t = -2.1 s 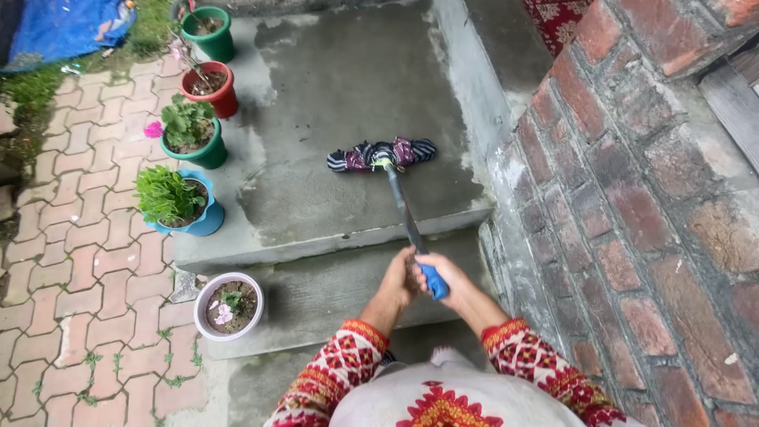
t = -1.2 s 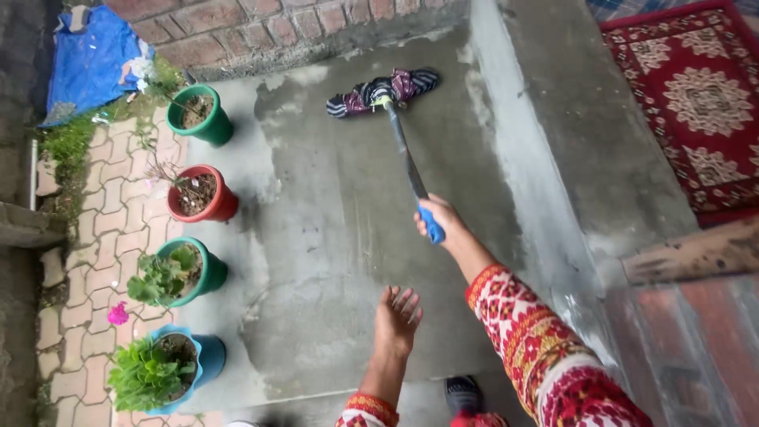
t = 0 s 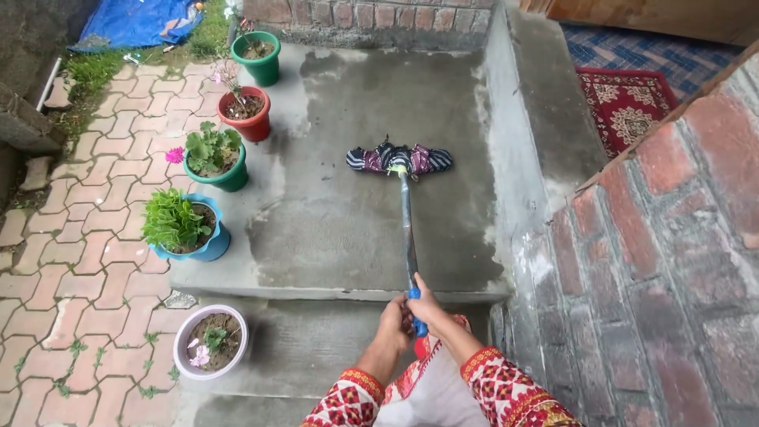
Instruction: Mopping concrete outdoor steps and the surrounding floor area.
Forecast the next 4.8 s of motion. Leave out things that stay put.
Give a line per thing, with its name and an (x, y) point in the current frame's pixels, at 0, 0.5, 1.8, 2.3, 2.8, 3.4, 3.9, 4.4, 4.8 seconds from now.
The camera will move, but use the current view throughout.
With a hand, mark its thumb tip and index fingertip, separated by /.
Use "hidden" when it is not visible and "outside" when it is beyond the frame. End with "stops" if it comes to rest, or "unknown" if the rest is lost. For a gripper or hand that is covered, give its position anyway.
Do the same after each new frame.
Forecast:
cloth-wrapped mop with blue grip: (407, 225) (424, 133) (452, 139) (450, 123) (468, 196) (432, 254) (457, 230) (484, 217) (466, 259)
left hand: (403, 295)/(406, 304) (364, 266)/(373, 268) (388, 284)/(400, 287) (384, 280)/(395, 284) (406, 291)/(418, 296) (434, 329)/(447, 344) (453, 293)/(468, 313) (484, 275)/(484, 272) (456, 343)/(457, 331)
right hand: (408, 303)/(417, 271) (420, 189)/(432, 174) (454, 187)/(461, 179) (451, 167)/(457, 161) (472, 257)/(481, 246) (438, 308)/(437, 315) (447, 268)/(445, 278) (466, 246)/(465, 258) (439, 295)/(439, 305)

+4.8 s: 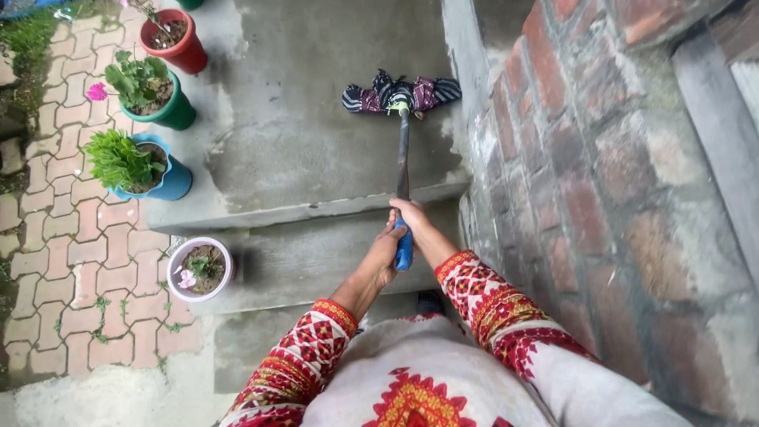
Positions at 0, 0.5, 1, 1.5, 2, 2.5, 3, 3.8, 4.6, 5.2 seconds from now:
cloth-wrapped mop with blue grip: (402, 160) (374, 226) (378, 202) (371, 233) (288, 278) (242, 279) (262, 286) (290, 323) (337, 388) (326, 378)
left hand: (403, 228)/(407, 222) (353, 303)/(357, 309) (362, 252)/(365, 250) (337, 313)/(342, 298) (270, 356)/(271, 340) (254, 329)/(262, 325) (265, 343)/(280, 345) (309, 385)/(326, 396) outside (352, 421)/outside
right hand: (391, 198)/(392, 207) (352, 265)/(355, 268) (365, 217)/(373, 217) (355, 257)/(370, 253) (285, 290)/(298, 281) (254, 308)/(258, 306) (269, 319)/(273, 315) (299, 343)/(306, 310) (338, 390)/(341, 387) (331, 384)/(334, 367)

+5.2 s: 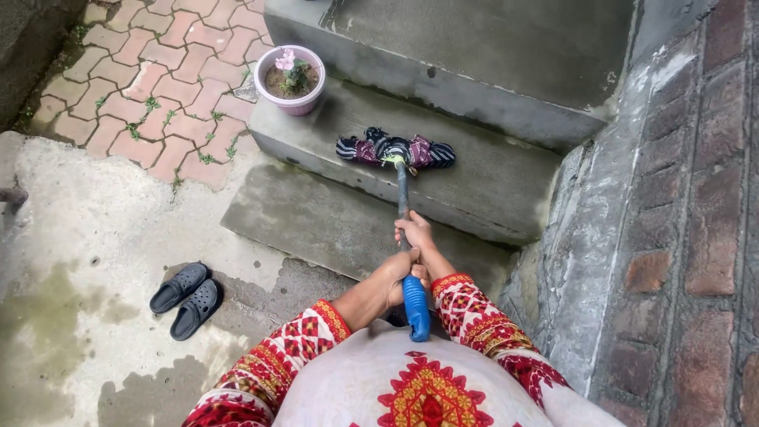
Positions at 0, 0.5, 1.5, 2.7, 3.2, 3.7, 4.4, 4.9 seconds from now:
cloth-wrapped mop with blue grip: (403, 204) (481, 226) (342, 273) (316, 229) (350, 286) (434, 309) (542, 154) (522, 129)
left hand: (417, 247)/(420, 258) (482, 271)/(483, 278) (361, 310)/(360, 311) (315, 257)/(325, 262) (365, 296)/(374, 311) (469, 329)/(470, 332) (544, 203)/(547, 192) (490, 177)/(500, 193)
right hand: (396, 221)/(401, 212) (470, 232)/(470, 235) (338, 282)/(341, 286) (335, 240)/(335, 234) (364, 308)/(366, 314) (467, 361)/(462, 362) (540, 209)/(537, 200) (505, 197)/(504, 190)

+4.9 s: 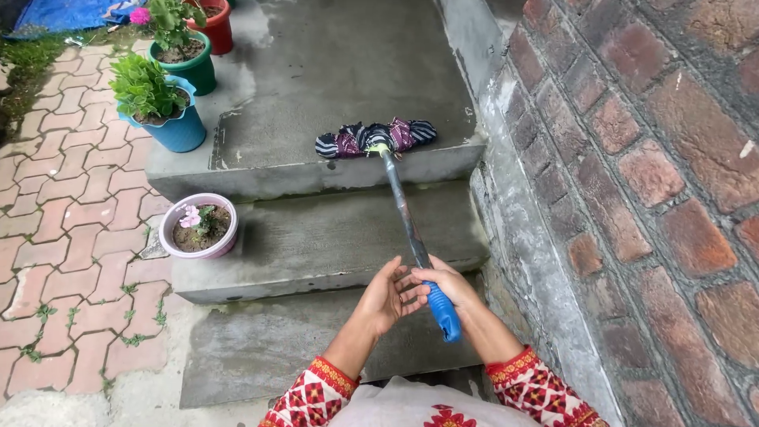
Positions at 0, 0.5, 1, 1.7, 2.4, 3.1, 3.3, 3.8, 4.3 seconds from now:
cloth-wrapped mop with blue grip: (403, 208) (399, 148) (400, 133) (465, 176) (454, 139) (455, 234) (469, 234) (447, 153) (443, 147)
left hand: (397, 257)/(412, 267) (381, 219)/(397, 221) (364, 234)/(375, 233) (451, 228)/(461, 233) (429, 256)/(438, 258) (419, 309)/(431, 313) (414, 309)/(427, 312) (402, 280)/(413, 281) (388, 290)/(400, 289)
right hand: (416, 272)/(413, 264) (404, 185)/(406, 186) (407, 174)/(410, 173) (487, 230)/(481, 219) (474, 174)/(472, 165) (467, 298)/(467, 275) (472, 297)/(470, 284) (457, 185)/(458, 183) (436, 188)/(441, 187)

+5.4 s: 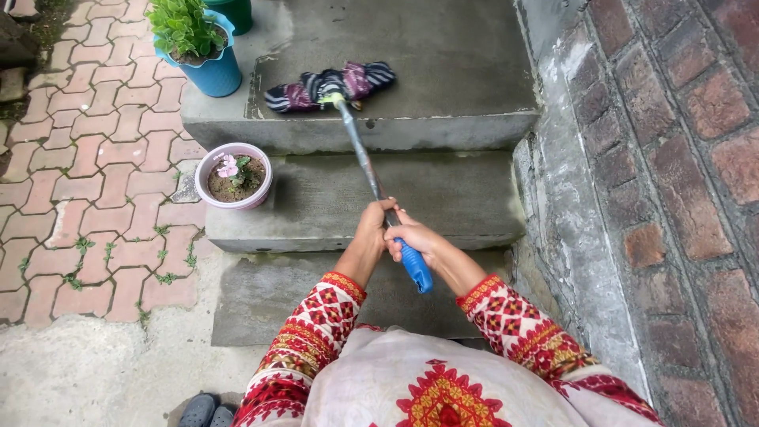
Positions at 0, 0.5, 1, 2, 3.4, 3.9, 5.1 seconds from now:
cloth-wrapped mop with blue grip: (364, 160) (400, 166) (484, 174) (439, 224) (421, 231) (417, 257) (461, 218)
left hand: (393, 197)/(393, 203) (413, 189)/(426, 200) (488, 196)/(496, 206) (460, 228)/(456, 238) (425, 280)/(437, 283) (433, 319)/(431, 314) (485, 266)/(486, 274)
right hand: (386, 235)/(387, 207) (443, 233)/(435, 209) (516, 247)/(507, 224) (462, 268)/(460, 265) (400, 252)/(403, 257) (408, 281)/(415, 251) (445, 234)/(446, 228)

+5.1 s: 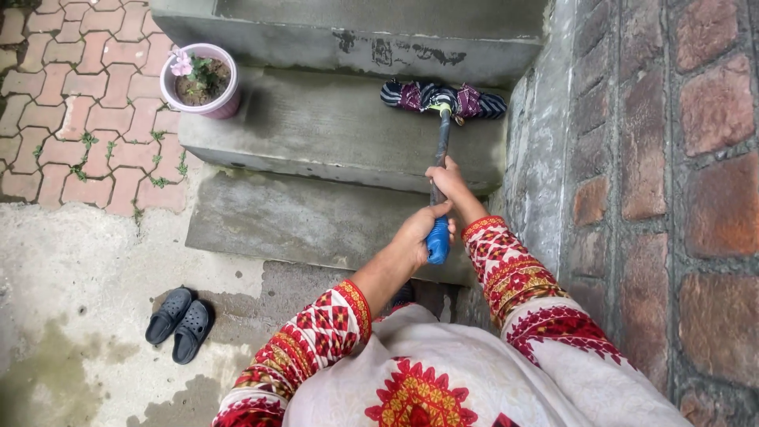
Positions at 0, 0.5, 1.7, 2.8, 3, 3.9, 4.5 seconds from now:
cloth-wrapped mop with blue grip: (441, 152) (441, 170) (311, 160) (221, 178) (182, 166) (270, 226) (365, 270)
left hand: (453, 203)/(453, 211) (436, 233)/(440, 227) (322, 232)/(316, 232) (176, 234)/(177, 240) (130, 230)/(134, 237) (254, 301)/(266, 296) (346, 321)/(348, 326)
right hand: (428, 170)/(432, 163) (429, 186)/(444, 171) (309, 174)/(314, 173) (214, 195)/(239, 182) (173, 189)/(204, 174) (270, 238)/(271, 242) (351, 272)/(350, 277)

